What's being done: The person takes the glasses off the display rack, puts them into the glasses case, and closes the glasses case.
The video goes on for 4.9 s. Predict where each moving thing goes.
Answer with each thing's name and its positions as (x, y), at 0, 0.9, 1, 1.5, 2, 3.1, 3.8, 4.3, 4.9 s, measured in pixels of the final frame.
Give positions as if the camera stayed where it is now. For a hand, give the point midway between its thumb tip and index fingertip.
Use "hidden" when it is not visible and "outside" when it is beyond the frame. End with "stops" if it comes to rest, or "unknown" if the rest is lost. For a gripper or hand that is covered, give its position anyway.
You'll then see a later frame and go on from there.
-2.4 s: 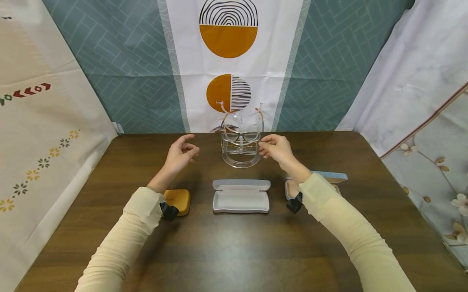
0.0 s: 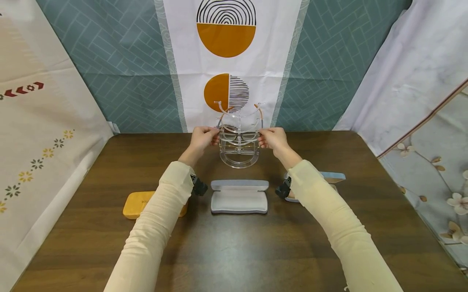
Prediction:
dark-framed glasses with orange temple tips: (239, 134) (239, 141) (239, 142) (237, 146) (236, 149) (238, 160) (238, 167) (239, 172) (238, 175)
left hand: (216, 131) (215, 138) (215, 138) (213, 142) (211, 146) (212, 156) (211, 165) stops
right hand: (257, 131) (257, 138) (257, 139) (257, 142) (257, 147) (260, 156) (261, 163) (261, 168) (261, 170)

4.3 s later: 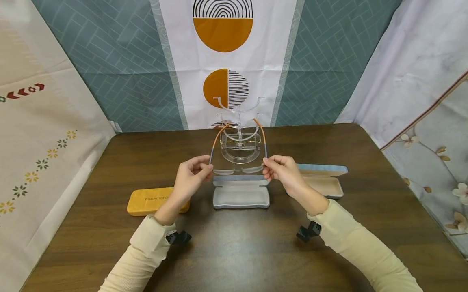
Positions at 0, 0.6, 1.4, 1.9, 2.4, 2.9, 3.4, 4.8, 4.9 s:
left hand: (210, 162) (211, 164) (212, 166) (214, 168) stops

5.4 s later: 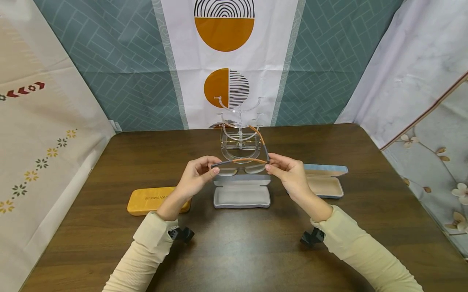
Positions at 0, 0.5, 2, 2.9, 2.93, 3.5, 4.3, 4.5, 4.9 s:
dark-framed glasses with orange temple tips: (241, 166) (240, 166) (239, 166) (239, 164) (239, 164) (242, 167) (243, 178) (243, 182) (243, 187)
left hand: (218, 166) (218, 166) (217, 165) (213, 159) (213, 159) (215, 166) (217, 176) (217, 180) (218, 186)
right hand: (266, 161) (263, 161) (261, 163) (261, 163) (262, 163) (264, 165) (266, 176) (266, 180) (266, 185)

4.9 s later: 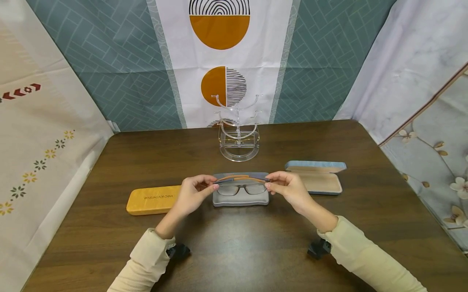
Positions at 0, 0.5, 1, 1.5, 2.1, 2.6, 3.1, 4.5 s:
right hand: (264, 183) (263, 187) (261, 189) (260, 191) (260, 191) (260, 191) (267, 184) (261, 190)

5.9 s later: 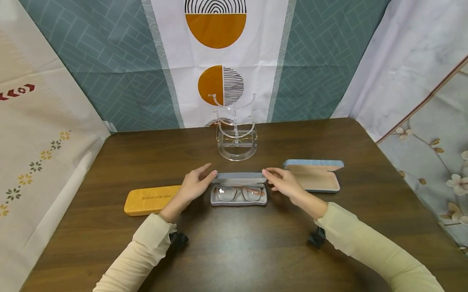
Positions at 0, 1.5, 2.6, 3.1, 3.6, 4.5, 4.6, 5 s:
left hand: (211, 168) (215, 192) (211, 176) (211, 158) (207, 145) (212, 137) stops
right hand: (262, 171) (261, 190) (262, 172) (256, 155) (256, 143) (256, 137) (255, 137) (251, 135)

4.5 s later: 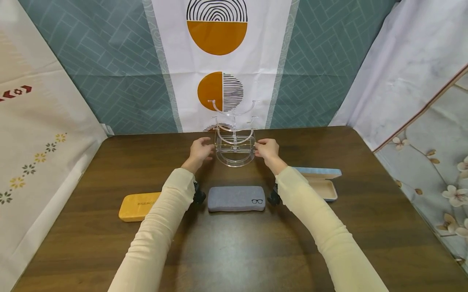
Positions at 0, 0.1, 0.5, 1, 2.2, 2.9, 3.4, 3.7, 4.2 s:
thin wire-framed glasses: (235, 146) (235, 146) (235, 145) (235, 146) (236, 151) (236, 155) (235, 160) (235, 163) (235, 168)
left hand: (210, 142) (212, 142) (212, 142) (212, 141) (212, 147) (211, 153) (210, 157) (208, 159) (208, 164)
right hand: (254, 142) (253, 142) (250, 141) (252, 139) (254, 143) (256, 150) (257, 153) (257, 155) (257, 159)

